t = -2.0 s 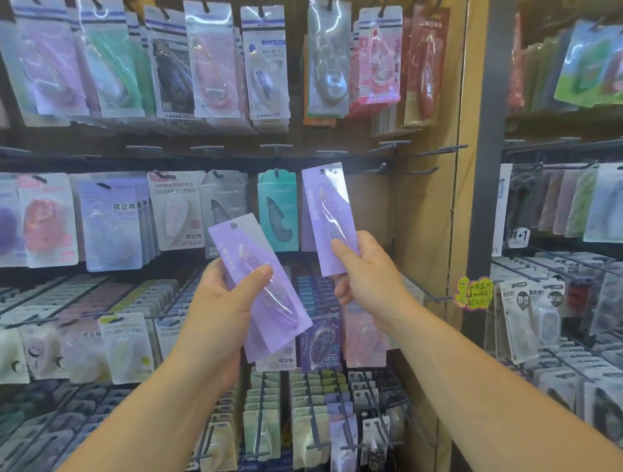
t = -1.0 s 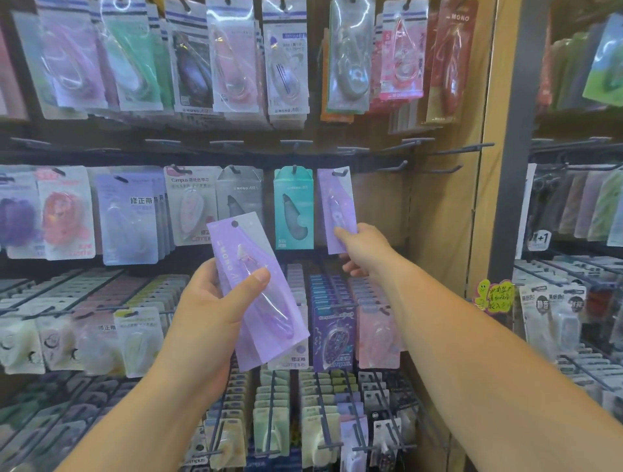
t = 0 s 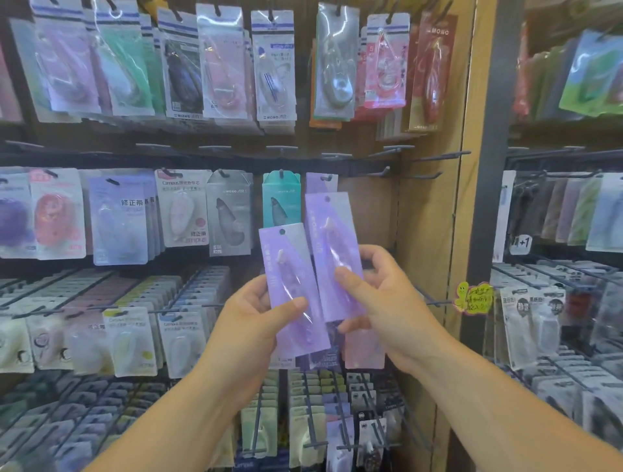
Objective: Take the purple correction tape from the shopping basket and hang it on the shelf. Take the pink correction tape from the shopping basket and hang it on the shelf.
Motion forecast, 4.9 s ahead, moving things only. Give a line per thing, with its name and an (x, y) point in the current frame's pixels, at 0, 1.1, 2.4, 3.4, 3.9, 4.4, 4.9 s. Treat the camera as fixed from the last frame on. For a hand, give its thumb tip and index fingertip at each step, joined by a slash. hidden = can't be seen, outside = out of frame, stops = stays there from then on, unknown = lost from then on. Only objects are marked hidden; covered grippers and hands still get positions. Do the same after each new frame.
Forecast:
purple correction tape pack: (336, 256) (346, 219) (337, 218) hidden hidden hidden hidden
purple correction tape pack: (294, 290) (302, 242) (325, 218) hidden hidden hidden hidden
left hand: (310, 305)/(310, 278) (301, 250)/(309, 252) (329, 225)/(321, 240) outside outside outside outside
right hand: (337, 267)/(340, 254) (351, 227)/(355, 225) (346, 234)/(341, 235) outside outside outside outside

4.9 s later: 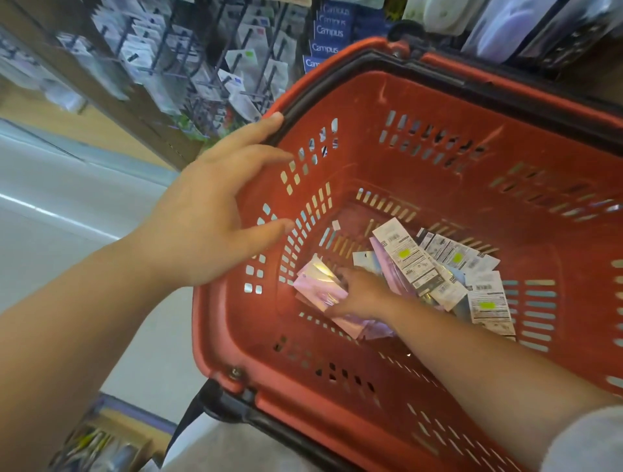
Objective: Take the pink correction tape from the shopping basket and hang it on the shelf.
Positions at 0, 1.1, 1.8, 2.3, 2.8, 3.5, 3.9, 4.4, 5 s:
pink correction tape pack: (326, 290) (346, 302) (360, 263) (467, 171) (572, 263) (426, 199) (379, 265) stops
pink correction tape pack: (329, 304) (335, 311) (340, 276) (483, 166) (465, 224) (378, 200) (346, 198) (350, 208) (379, 190)
pink correction tape pack: hidden hidden hidden hidden hidden hidden (411, 247) (415, 249) (415, 195)
pink correction tape pack: hidden hidden (337, 281) hidden hidden hidden hidden hidden (355, 191)
left hand: (286, 225)/(288, 159) (290, 226)/(288, 160) (294, 235)/(289, 167) (432, 161)/(426, 165) (452, 197)/(499, 205) (389, 185)/(390, 192) (362, 192)/(349, 186) (367, 201)/(353, 190) (386, 168)/(390, 161)
right hand: (322, 313)/(336, 278) (346, 325)/(345, 293) (349, 287)/(350, 255) (411, 207)/(418, 154) (500, 199)/(476, 196) (421, 216)/(404, 215) (409, 255)/(415, 251) (444, 265)/(433, 265) (432, 204)/(425, 216)

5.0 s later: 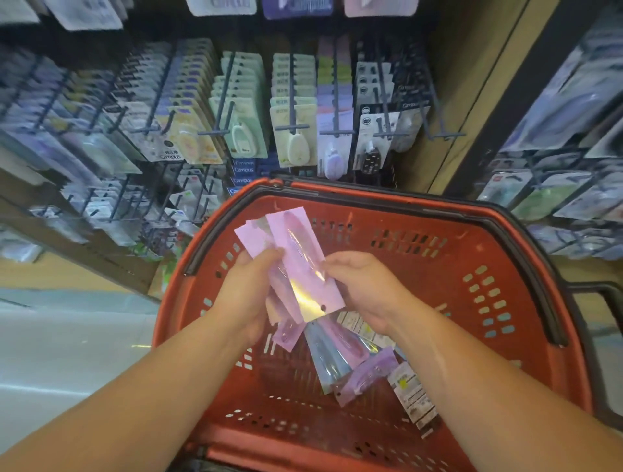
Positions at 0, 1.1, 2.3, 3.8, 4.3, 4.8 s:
pink correction tape pack: (274, 267) (245, 283) hidden (295, 259) (302, 246) (271, 265)
pink correction tape pack: (343, 341) (319, 314) (310, 251) (255, 273) (256, 265) (235, 274)
pink correction tape pack: (305, 264) (250, 291) (268, 269) hidden hidden hidden
pink correction tape pack: (261, 271) (237, 291) hidden hidden hidden hidden
left hand: (281, 252)/(285, 246) (273, 274)/(251, 262) (285, 238)/(285, 236) (278, 265)/(280, 240) (276, 244)/(278, 231) (270, 261)/(269, 244)
right hand: (317, 267)/(313, 276) (321, 322)/(330, 316) (313, 235)/(300, 226) (282, 237)/(288, 258) (295, 220)/(300, 240) (263, 235)/(277, 252)

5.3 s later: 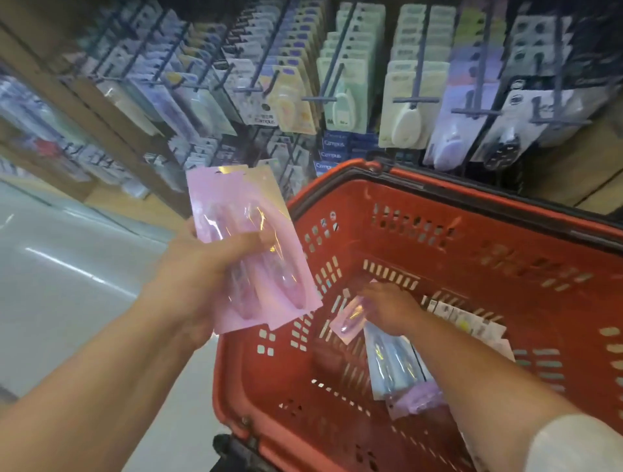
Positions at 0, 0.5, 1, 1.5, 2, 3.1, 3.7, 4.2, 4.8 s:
pink correction tape pack: (354, 315) (358, 329) (376, 306) (536, 253) hidden hidden hidden hidden hidden
pink correction tape pack: (277, 246) (249, 253) (284, 280) (417, 298) hidden hidden hidden hidden hidden
pink correction tape pack: (229, 250) (212, 258) (247, 271) (348, 254) hidden hidden hidden hidden hidden
left hand: (270, 244)/(267, 223) (253, 249)/(251, 232) (296, 271)/(281, 236) (418, 261)/(386, 209) unknown
right hand: (366, 310)/(356, 297) (348, 334)/(366, 302) (383, 313)/(379, 286) (568, 175)/(557, 168) unknown

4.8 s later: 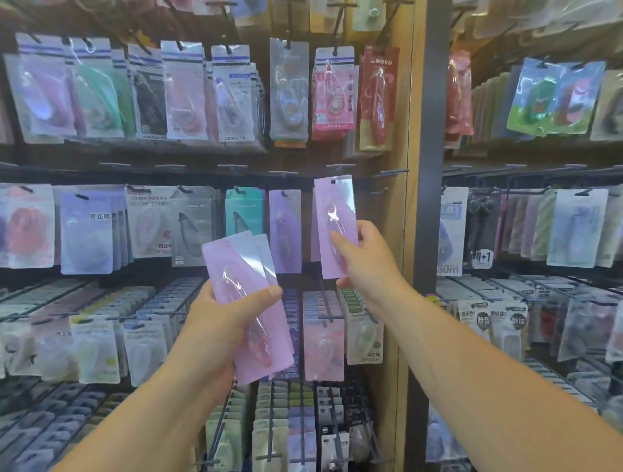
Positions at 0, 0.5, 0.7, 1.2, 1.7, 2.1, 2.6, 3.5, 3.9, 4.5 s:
pink correction tape pack: (247, 308) (247, 305) (246, 305) (246, 310) (283, 334) (337, 299) (349, 244) (329, 230) (329, 225) (332, 229)
pink correction tape pack: hidden hidden hidden hidden hidden (297, 334) (272, 320) (245, 313) (246, 314) (335, 326)
pink correction tape pack: (267, 304) (267, 301) (266, 301) (270, 302) (296, 319) (283, 333) (268, 328) (244, 322) (242, 323) (309, 342)
left hand: (285, 294)/(267, 276) (274, 296)/(265, 276) (273, 299)/(265, 279) (267, 300)/(266, 279) (311, 307)/(304, 294) (310, 330)/(307, 292) (277, 309)/(274, 289) (255, 308)/(248, 288) (258, 315)/(251, 290) (357, 346)/(330, 310)
right hand: (335, 229)/(340, 225) (331, 234)/(333, 234) (326, 230)/(332, 231) (311, 251)/(313, 250) (284, 363)/(297, 331) (334, 319)/(328, 316) (349, 253)/(346, 257) (331, 240)/(334, 244) (335, 235)/(350, 232) (332, 329)/(343, 280)

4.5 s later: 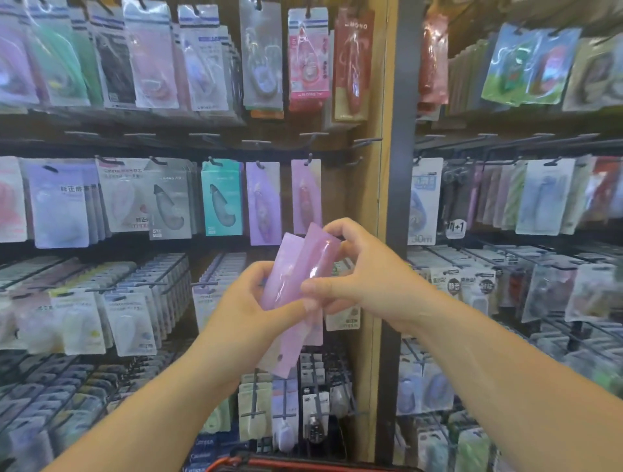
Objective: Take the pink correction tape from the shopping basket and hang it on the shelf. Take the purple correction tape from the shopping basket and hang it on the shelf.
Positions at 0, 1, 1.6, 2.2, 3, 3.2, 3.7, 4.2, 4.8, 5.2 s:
pink correction tape pack: (305, 287) (329, 261) (319, 195) (321, 201) (327, 204) (327, 203) (324, 201) hidden hidden hidden
pink correction tape pack: (279, 302) (306, 292) (253, 228) (269, 210) (300, 200) (300, 200) (300, 202) (305, 199) hidden hidden
left hand: (324, 304)/(301, 274) (305, 296)/(307, 251) (253, 229)/(256, 222) (263, 218)/(265, 211) (287, 209)/(290, 204) (289, 209)/(292, 204) (293, 216)/(295, 220) (297, 220)/(295, 234) outside/(278, 465) outside
right hand: (300, 289)/(313, 245) (332, 276)/(330, 276) (321, 204)/(320, 208) (321, 207)/(321, 212) (333, 214)/(327, 213) (333, 214)/(326, 212) (326, 216)/(322, 215) (327, 225)/(333, 213) outside outside

